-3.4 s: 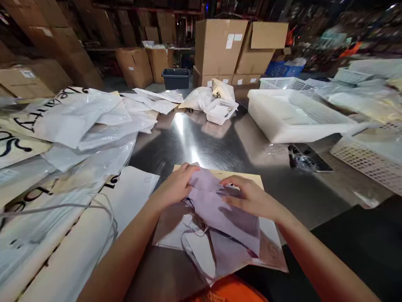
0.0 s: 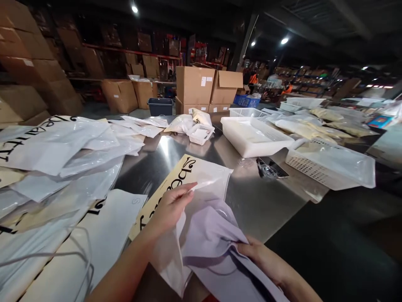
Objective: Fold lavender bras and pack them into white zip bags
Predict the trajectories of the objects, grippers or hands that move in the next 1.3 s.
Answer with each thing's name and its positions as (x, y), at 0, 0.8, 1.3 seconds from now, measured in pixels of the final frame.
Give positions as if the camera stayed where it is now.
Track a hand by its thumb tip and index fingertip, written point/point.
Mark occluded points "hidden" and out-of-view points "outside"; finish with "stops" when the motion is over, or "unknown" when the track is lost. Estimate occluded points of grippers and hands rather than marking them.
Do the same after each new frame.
white zip bag with yellow band: (182, 206) (220, 206) (219, 203)
left hand: (194, 191)/(190, 207) (202, 231)/(201, 221) (206, 217)/(198, 220)

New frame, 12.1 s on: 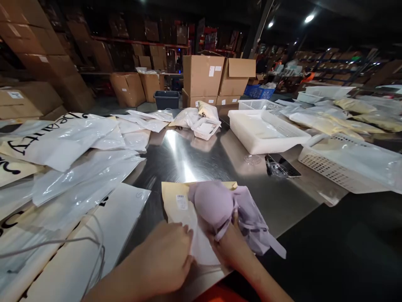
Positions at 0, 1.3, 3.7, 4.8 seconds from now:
lavender bra: (229, 214) (211, 221) hidden (212, 206)
clear plastic straps: hidden (330, 202) (217, 157) (217, 157)
right hand: (212, 228)/(206, 216) (329, 220)/(322, 202) unknown

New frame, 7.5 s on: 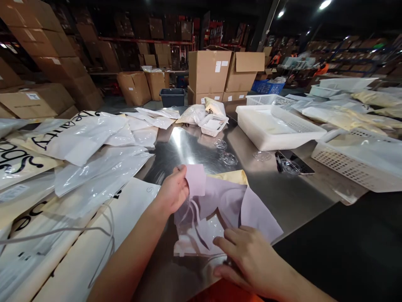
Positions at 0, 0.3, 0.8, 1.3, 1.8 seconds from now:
lavender bra: (223, 203) (221, 202) (227, 199) (219, 192) (218, 198)
left hand: (188, 165)/(183, 169) (162, 155)/(154, 161) (138, 159)/(129, 165) (151, 156)/(144, 160) (206, 178)/(204, 180)
right hand: (215, 265)/(218, 251) (316, 197)/(305, 191) (375, 190)/(385, 192) (296, 149)/(298, 146) (268, 192)/(266, 190)

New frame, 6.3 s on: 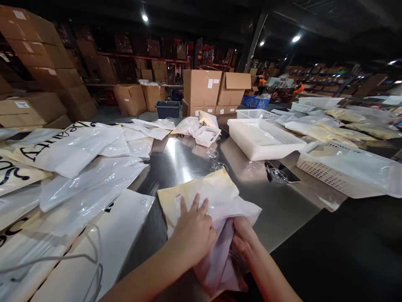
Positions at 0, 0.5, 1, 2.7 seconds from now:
white zip bag with yellow band: (207, 206) (229, 199) (205, 190) (207, 183)
left hand: (210, 225)/(212, 223) (194, 207)/(193, 204) (200, 210)/(199, 207) (154, 157)/(151, 158)

